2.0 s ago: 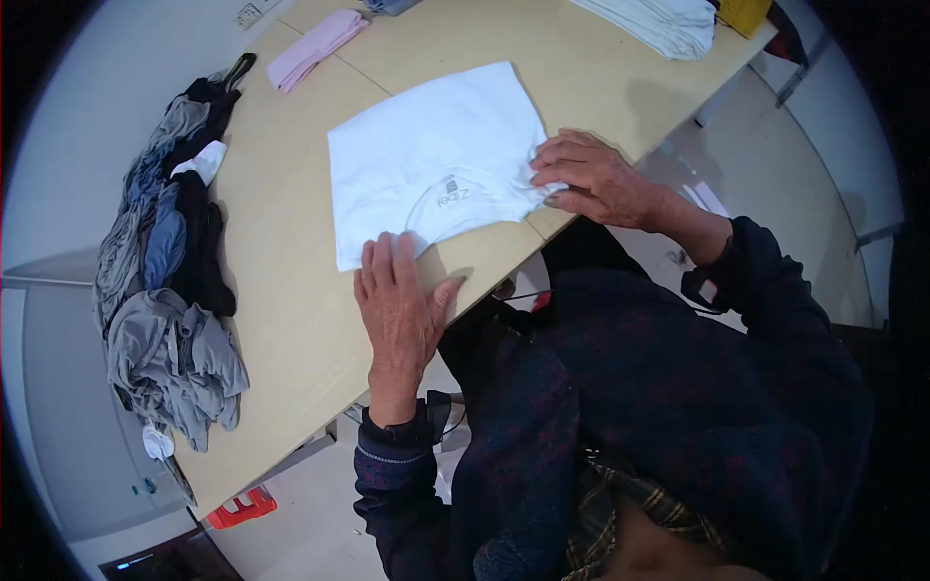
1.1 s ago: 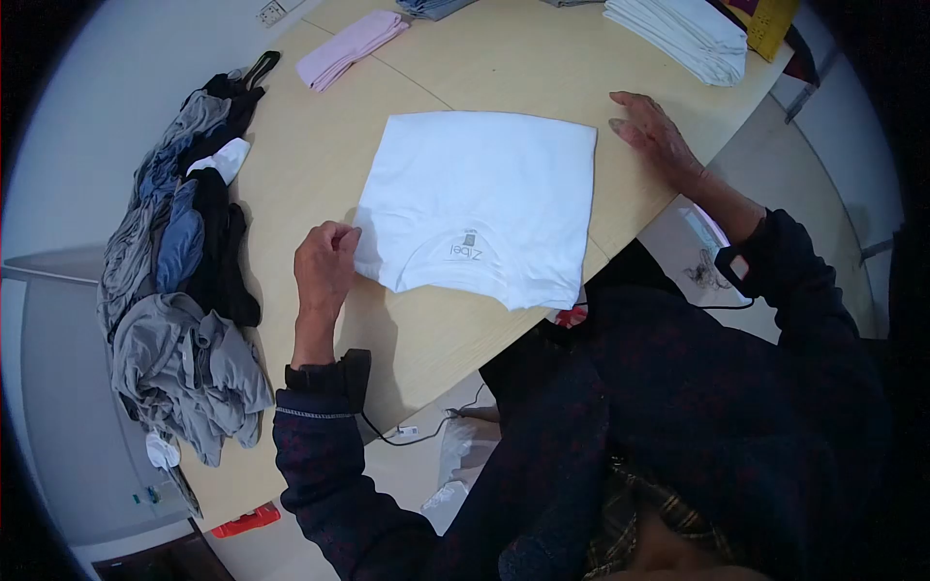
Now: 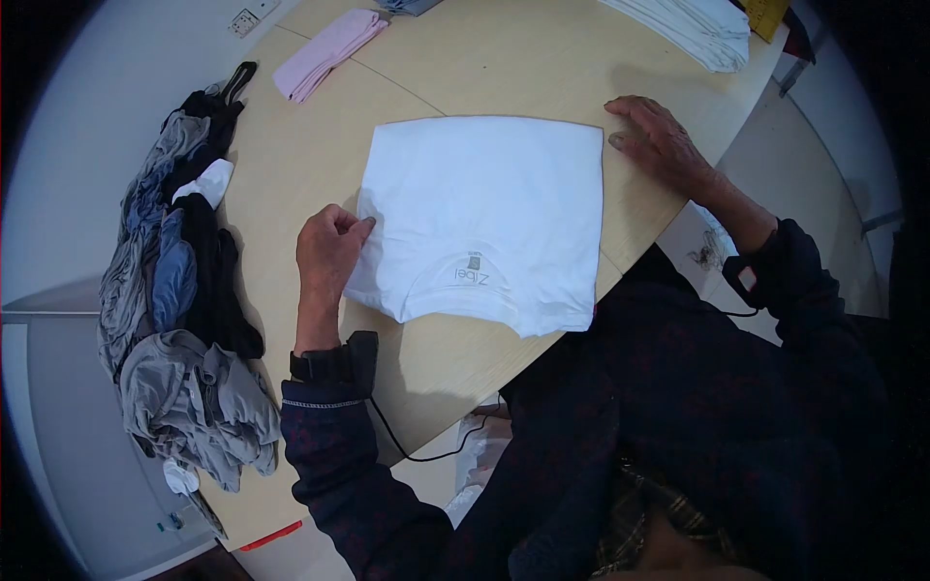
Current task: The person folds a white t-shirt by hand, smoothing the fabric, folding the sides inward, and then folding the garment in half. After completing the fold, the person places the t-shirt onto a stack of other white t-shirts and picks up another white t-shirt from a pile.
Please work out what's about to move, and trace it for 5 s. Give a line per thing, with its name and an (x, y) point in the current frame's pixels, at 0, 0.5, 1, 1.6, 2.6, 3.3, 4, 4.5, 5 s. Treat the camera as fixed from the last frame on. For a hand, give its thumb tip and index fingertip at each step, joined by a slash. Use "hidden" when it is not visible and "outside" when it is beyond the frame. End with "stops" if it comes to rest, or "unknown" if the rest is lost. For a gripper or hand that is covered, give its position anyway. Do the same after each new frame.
white t-shirt: (482, 218) (482, 217) (480, 217) (479, 216) (469, 217) (462, 216) stops
left hand: (368, 223)/(354, 230) (366, 222)/(351, 227) (364, 218)/(350, 222) (364, 213)/(357, 224) (356, 221)/(345, 230) (347, 223)/(337, 229) (340, 247)/(331, 252) (329, 264)/(316, 248) (406, 265)/(366, 218)

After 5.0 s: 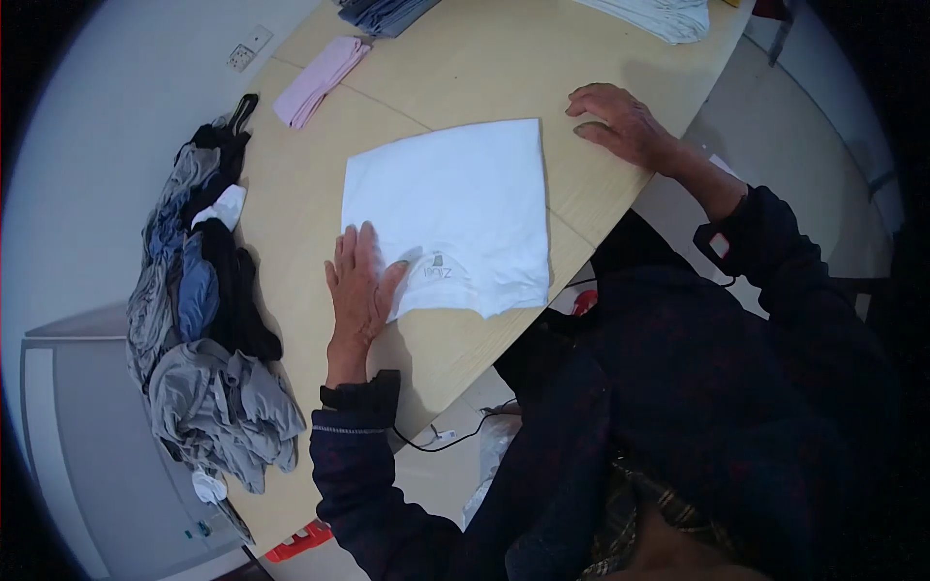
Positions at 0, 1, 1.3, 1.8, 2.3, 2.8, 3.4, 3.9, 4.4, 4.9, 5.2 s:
white t-shirt: (448, 218) (452, 219) (452, 214) (433, 198) (434, 213) (434, 214) (431, 212) (436, 203) (458, 227) (454, 223) (451, 222)
left hand: (399, 263)/(362, 225) (453, 226)/(404, 187) (432, 220)/(418, 166) (512, 277)/(462, 213) (442, 273)/(391, 233) (375, 258)/(367, 283) (380, 250)/(356, 250) (456, 263)/(412, 217) (509, 287)/(464, 225) (517, 288)/(466, 224) (518, 287)/(466, 223)
right hand: (587, 131)/(578, 113) (518, 159)/(501, 146) (564, 201)/(556, 183) (482, 230)/(446, 199) unknown

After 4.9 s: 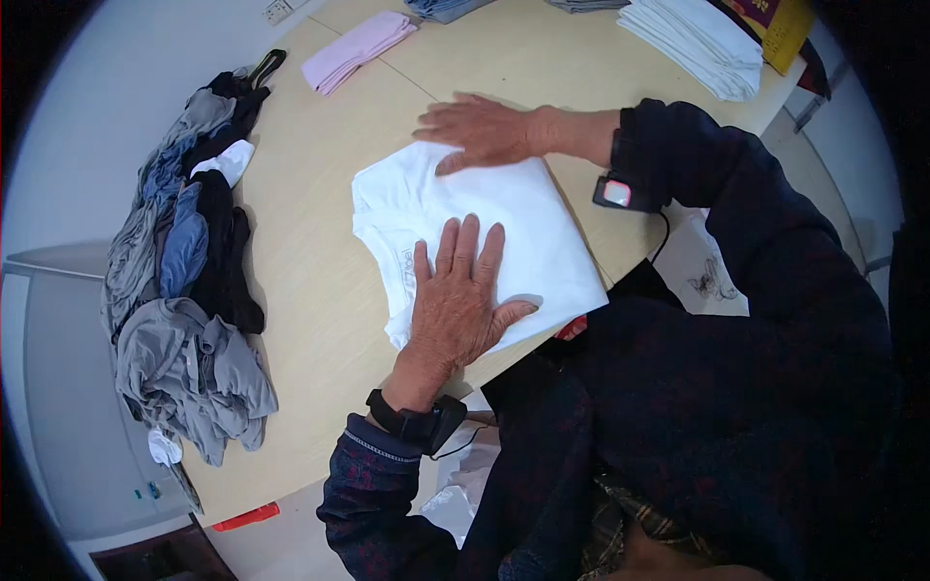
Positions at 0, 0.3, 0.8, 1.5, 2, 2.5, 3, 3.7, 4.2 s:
white t-shirt: (474, 227) (470, 225) (480, 226) (494, 228) (480, 245) (496, 231) (489, 227) (488, 233) (500, 237)
left hand: (532, 307)/(493, 232) (533, 307)/(493, 231) (532, 305)/(493, 229) (526, 304)/(491, 230) (452, 308)/(419, 260) (556, 299)/(520, 237) (566, 301)/(523, 235) stops
right hand: (441, 174)/(422, 131) (414, 238)/(380, 200) (395, 240)/(360, 206) (471, 215)/(444, 179) (470, 217)/(442, 178) (459, 181)/(437, 144) (459, 189)/(435, 161) (461, 212)/(432, 176) (528, 190)/(501, 168)

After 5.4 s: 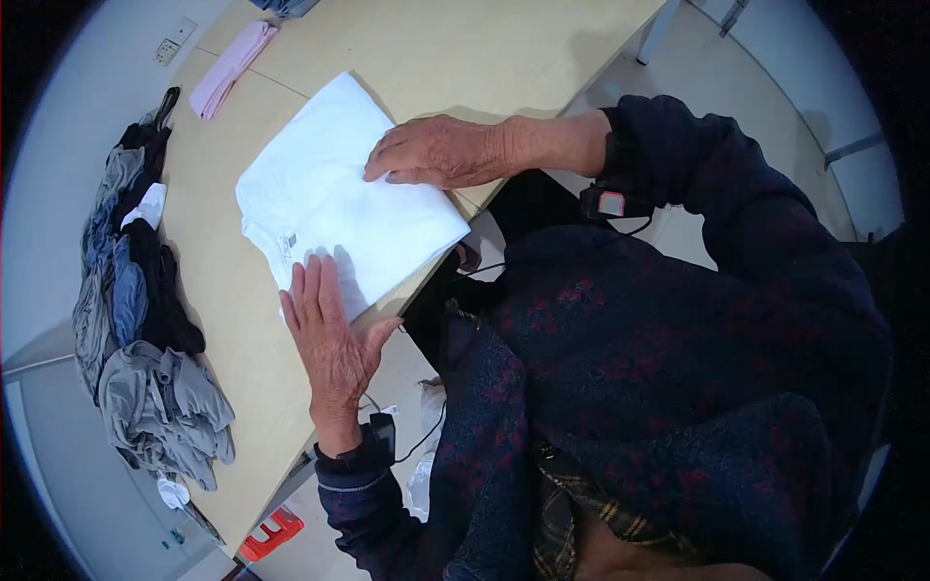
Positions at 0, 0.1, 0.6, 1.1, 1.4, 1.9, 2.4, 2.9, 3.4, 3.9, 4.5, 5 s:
white t-shirt: (346, 199) (345, 201) (354, 205) (377, 226) (382, 231) (376, 245) (341, 229) (333, 210) (331, 218) (313, 225) (320, 212) (326, 207)
left hand: (401, 319)/(327, 262) (394, 323)/(323, 265) (402, 332)/(335, 273) (367, 348)/(367, 309) (363, 351)/(371, 318) (372, 364)/(371, 337) (295, 321)/(303, 304) (275, 239)/(281, 242) (258, 239)/(253, 239) (361, 252)/(296, 206) stops
right hand: (389, 180)/(368, 171) (393, 175)/(368, 169) (442, 235)/(399, 195) (508, 196)/(451, 174) (482, 210)/(420, 201) (454, 207)/(423, 203) (422, 198)/(419, 189) (381, 155)/(419, 157) (373, 141)/(403, 149) (342, 231)/(310, 184) (359, 231)/(316, 178) (341, 221)/(313, 171)

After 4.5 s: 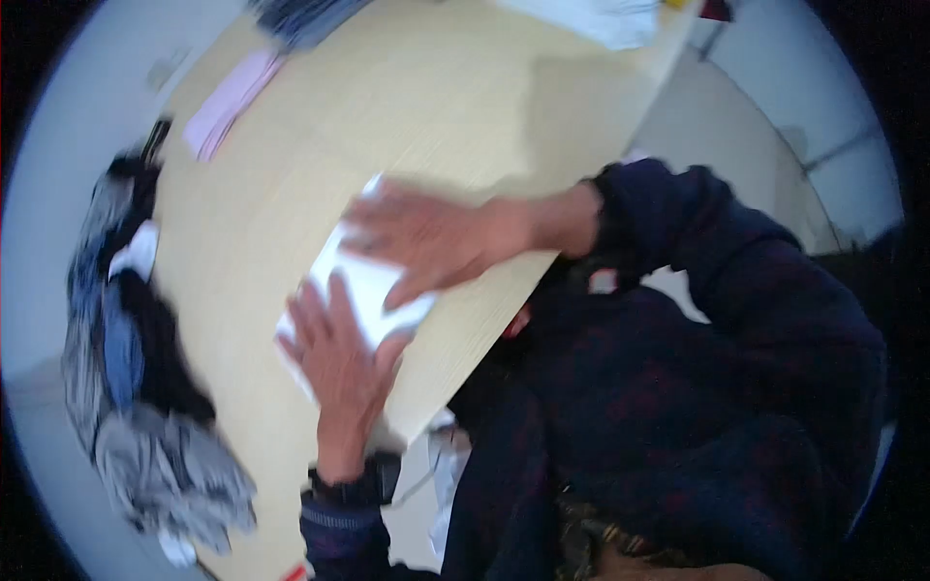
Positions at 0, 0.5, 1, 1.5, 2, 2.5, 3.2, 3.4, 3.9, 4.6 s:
white t-shirt: (360, 283) (363, 284) (356, 286) (367, 280) (350, 295) (341, 300) (367, 320) (363, 329) (381, 325) (488, 15)
left hand: (408, 331)/(332, 281) (411, 333)/(332, 280) (404, 332)/(333, 280) (402, 330)/(330, 280) (346, 264)/(318, 249) (343, 276)/(315, 258) (363, 300)/(348, 289) (356, 317)/(349, 300) (380, 317)/(377, 293) outside
right hand: (403, 303)/(353, 243) (393, 297)/(352, 237) (386, 294)/(353, 225) (403, 170)/(395, 128) (429, 153)/(421, 132) (429, 153)/(427, 138) (427, 151)/(422, 133) (419, 152)/(413, 135) (484, 163)/(470, 133) (593, 97)/(593, 75)

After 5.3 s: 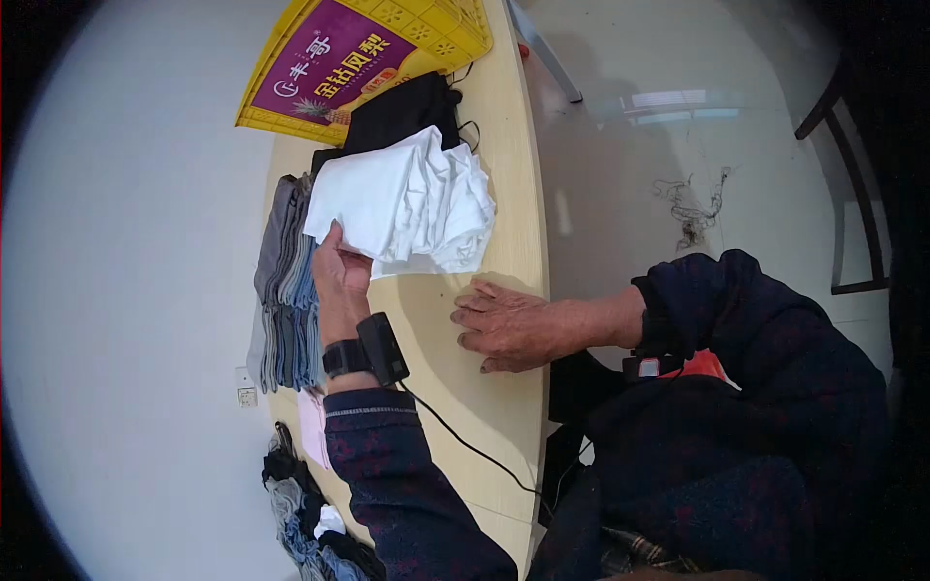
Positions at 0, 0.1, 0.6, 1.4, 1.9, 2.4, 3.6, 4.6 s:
left hand: (335, 222)/(344, 212) (338, 221)/(346, 214) (313, 203)/(323, 186) (368, 218)/(378, 217) (358, 226)/(317, 211) (417, 322)/(385, 301) (399, 551)/(383, 552) (344, 517)/(325, 510)
right hand: (487, 363)/(476, 337) (487, 363)/(475, 337) (487, 364)/(477, 338) (488, 364)/(478, 339) (486, 366)/(474, 339) (491, 355)/(466, 338) (487, 323)/(459, 308) (492, 316)/(466, 297)

